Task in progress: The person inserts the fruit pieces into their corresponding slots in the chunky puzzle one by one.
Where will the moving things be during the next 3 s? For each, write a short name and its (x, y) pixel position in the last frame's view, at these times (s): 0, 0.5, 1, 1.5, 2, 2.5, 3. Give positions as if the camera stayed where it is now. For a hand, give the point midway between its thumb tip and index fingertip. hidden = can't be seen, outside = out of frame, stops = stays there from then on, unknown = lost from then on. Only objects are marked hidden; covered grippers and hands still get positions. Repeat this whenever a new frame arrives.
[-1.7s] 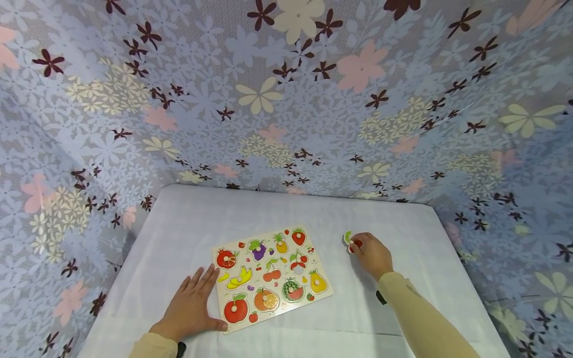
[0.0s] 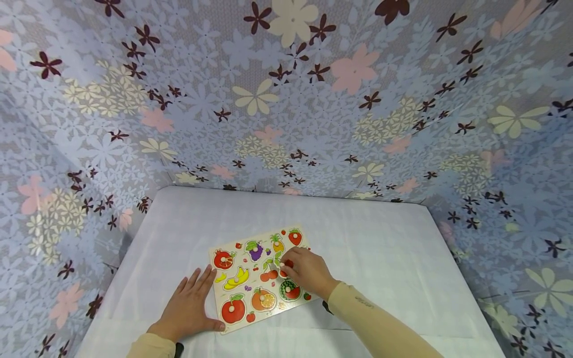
cherry puzzle piece: (283, 266) (273, 267) (269, 270) stops
right hand: (288, 266) (280, 267) (275, 268) stops

